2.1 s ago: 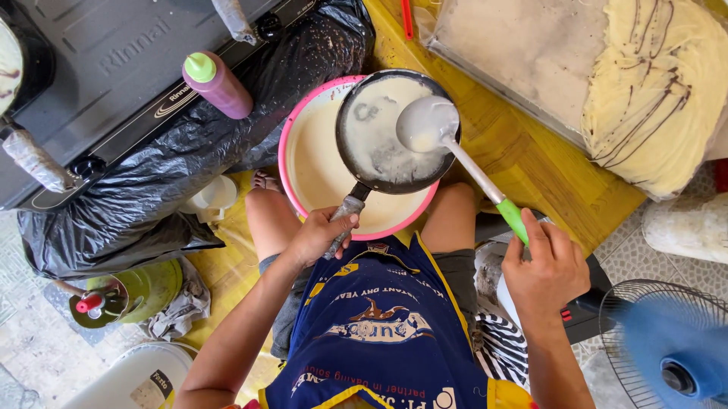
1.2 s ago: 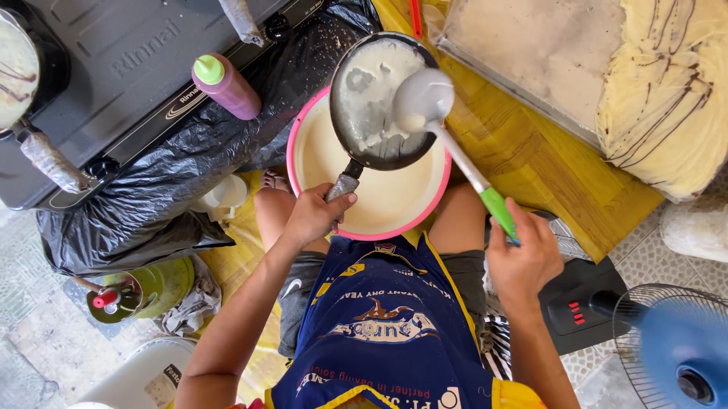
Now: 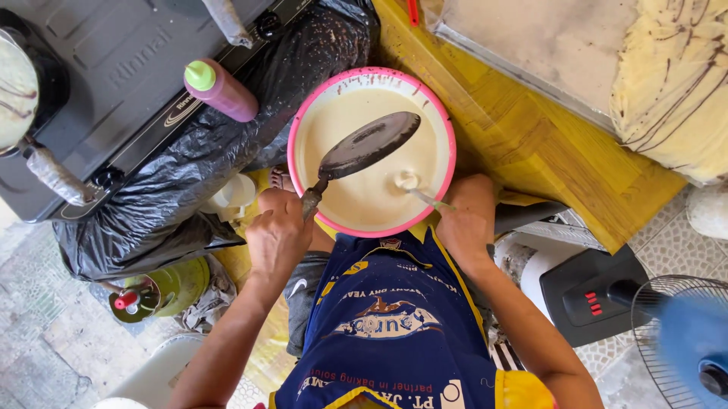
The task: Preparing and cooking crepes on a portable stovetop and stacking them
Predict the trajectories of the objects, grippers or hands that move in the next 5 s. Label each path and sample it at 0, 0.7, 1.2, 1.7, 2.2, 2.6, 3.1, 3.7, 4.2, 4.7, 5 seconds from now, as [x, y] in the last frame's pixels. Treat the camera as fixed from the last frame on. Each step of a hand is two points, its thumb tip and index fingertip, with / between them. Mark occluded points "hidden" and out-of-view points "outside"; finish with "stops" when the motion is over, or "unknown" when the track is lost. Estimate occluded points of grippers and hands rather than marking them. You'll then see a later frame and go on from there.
black frying pan with wrapped handle: [369, 145] [325, 123] outside outside outside outside outside outside hidden hidden hidden
black frying pan with wrapped handle: [227, 22] [227, 22] outside [503, 38] [693, 21] [672, 29] outside outside outside [677, 29] [723, 32]
ladle with green handle: [423, 197] [422, 217] stops
crepe with chocolate stripes: hidden outside outside [506, 28] [572, 32] [620, 35] [674, 38] [674, 38] [628, 95] [644, 80] [663, 71]
left hand: [320, 208]/[292, 212] [337, 214]/[337, 226] [253, 34]/[273, 53] outside/[228, 0] [258, 113]/[318, 127] [274, 148]/[306, 162] [357, 186]/[359, 201] [490, 118]/[478, 102] [595, 36]/[592, 15] [603, 78]/[609, 58] [619, 80]/[628, 64]
right hand: [441, 212]/[436, 209] [320, 46]/[325, 26] outside [537, 154]/[532, 170] [658, 139]/[715, 100] [676, 130]/[707, 89] outside [527, 67]/[477, 88] [668, 93]/[670, 89] [653, 83]/[656, 78] [663, 115]/[663, 113]

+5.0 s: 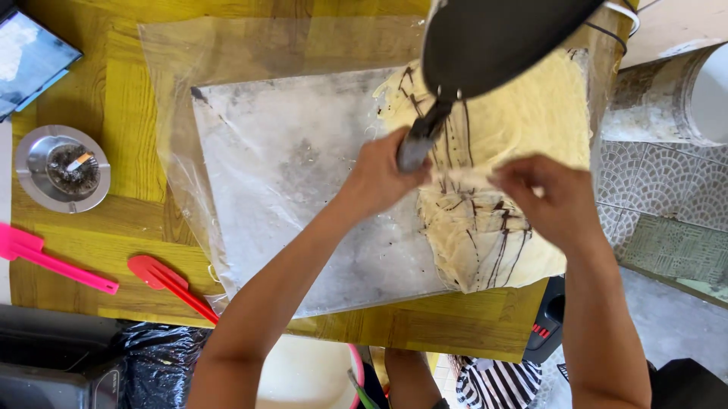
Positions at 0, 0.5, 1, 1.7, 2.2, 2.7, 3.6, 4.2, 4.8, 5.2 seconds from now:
black frying pan with wrapped handle: [500, 40] [454, 32] [328, 90] [312, 195] [433, 116] [419, 111] [385, 107] [427, 108] [418, 126] [209, 283]
crepe with chocolate stripes: [466, 142] [454, 150] [457, 147] [481, 123] [465, 132] [452, 120] [437, 115] [444, 117] [474, 118] [452, 109]
left hand: [429, 181]/[427, 147] [428, 130]/[410, 102] [390, 232]/[379, 222] [360, 236]/[333, 202] [469, 150]/[442, 123] [448, 130]/[431, 116] [473, 170]/[457, 148] [489, 189]/[471, 161] [481, 232]/[461, 193] outside/[322, 365]
right hand: [500, 181]/[500, 172] [487, 133]/[494, 107] [499, 198]/[498, 182] [540, 128]/[558, 141] [456, 127]/[464, 131] [472, 127]/[469, 123] [453, 105]/[459, 97] [498, 83]/[501, 87] [506, 96]/[514, 104] [529, 109]/[533, 112]

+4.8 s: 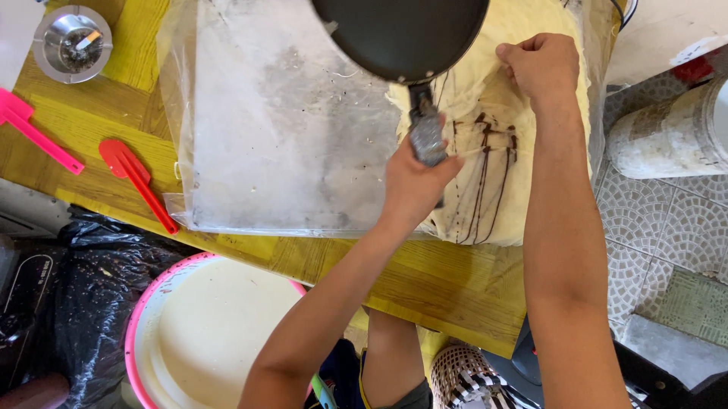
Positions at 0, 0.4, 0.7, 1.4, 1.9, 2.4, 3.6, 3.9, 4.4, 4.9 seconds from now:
black frying pan with wrapped handle: [400, 30] [157, 182] [79, 271] [114, 267] [134, 254] outside hidden hidden hidden hidden
crepe with chocolate stripes: [472, 80] [450, 62] [464, 58] [465, 56] [461, 53] hidden [436, 73] [419, 69] [419, 59] [412, 63]
left hand: [458, 163]/[442, 122] [284, 353]/[271, 304] [239, 406]/[226, 385] [257, 406]/[228, 350] [268, 399]/[253, 376] outside unknown
right hand: [506, 52]/[513, 61] [527, 59]/[531, 67] [533, 53]/[534, 60] [523, 19]/[529, 24] [518, 25]/[524, 9] [367, 151]/[360, 143] [496, 163]/[500, 160] [497, 59]/[509, 71] [480, 62]/[488, 60] [451, 61]/[452, 91]

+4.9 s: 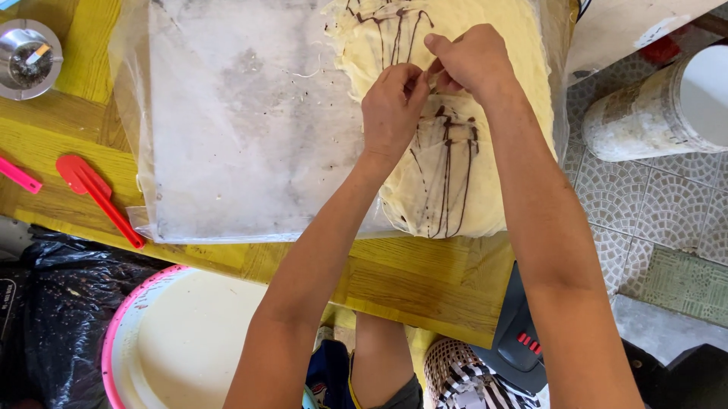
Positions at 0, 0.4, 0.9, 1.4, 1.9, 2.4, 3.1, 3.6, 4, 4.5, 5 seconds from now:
purple squeeze bottle with green cap: [51, 400] [51, 400] [51, 400] [51, 400] [51, 400] [51, 400] [71, 346] outside outside outside outside
crepe with chocolate stripes: [396, 48] [395, 45] [410, 47] [427, 31] [427, 31] hidden hidden hidden hidden hidden hidden
left hand: [424, 79]/[418, 79] [430, 83]/[425, 81] [452, 99]/[450, 93] [458, 214]/[453, 199] [306, 408]/[303, 400] outside outside outside outside outside outside
right hand: [435, 43]/[438, 75] [439, 23]/[453, 40] [471, 52]/[477, 38] [491, 1]/outside outside [248, 109]/[245, 99] outside/[9, 380] outside/[153, 404] outside outside outside

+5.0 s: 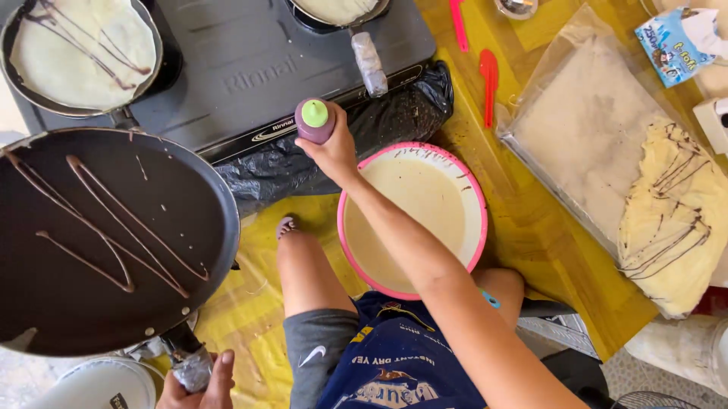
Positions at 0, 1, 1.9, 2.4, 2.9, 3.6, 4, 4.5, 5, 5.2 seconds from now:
black frying pan with wrapped handle: [108, 241] [28, 296] [143, 68] hidden hidden [126, 90] stops
black frying pan with wrapped handle: [82, 51] [82, 51] [520, 141] [711, 182] [692, 161] [181, 175] [224, 207] [438, 233] [418, 215] [295, 188]
purple squeeze bottle with green cap: [316, 122] [333, 139] [333, 139] [333, 139] [333, 139] [333, 139] [340, 144] [492, 262] [512, 250] [422, 164]
crepe with chocolate stripes: [83, 50] [83, 50] [505, 141] hidden hidden hidden hidden [651, 164] stops
left hand: [227, 356]/[210, 365] [178, 351]/[189, 362] [147, 154]/[152, 167] unknown
right hand: [302, 145]/[330, 105] [238, 201]/[243, 188] [558, 247]/[526, 224] [643, 249]/[674, 236] [687, 219]/[700, 203] [342, 207]/[341, 219] [320, 155]/[348, 116] [475, 275]/[483, 239] [481, 247]/[500, 219] [410, 182]/[420, 142]

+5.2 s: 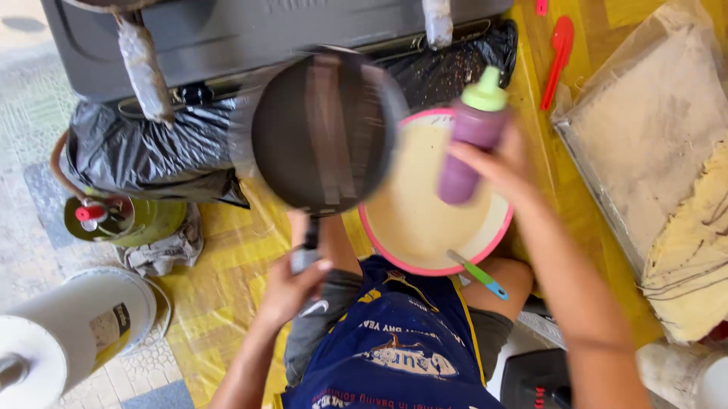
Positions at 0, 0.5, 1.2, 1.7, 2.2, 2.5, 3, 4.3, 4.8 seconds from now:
black frying pan with wrapped handle: [323, 132] [290, 175] [421, 176] [442, 173] [439, 159] [465, 143] [483, 218] [457, 191] [490, 209]
ladle with green handle: [477, 274] [495, 259] [523, 237] [507, 224] [542, 208] [533, 236] [534, 233] [523, 225] [551, 217]
purple squeeze bottle with green cap: [471, 139] [356, 75] stops
left hand: [324, 268]/[317, 271] [299, 302]/[293, 300] [370, 238]/[342, 237] [392, 216]/[378, 231] [386, 224]/[386, 243] [421, 229]/[418, 243] [436, 254]/[418, 264] [401, 244]/[388, 252] [426, 260]/[415, 272]
right hand: [450, 155]/[474, 112] [414, 204]/[431, 181] [551, 258]/[552, 250] [541, 275]/[544, 248] [567, 269]/[577, 244] [569, 299]/[570, 273] [543, 285]/[554, 264] [529, 278]/[542, 259] [548, 271]/[566, 252]

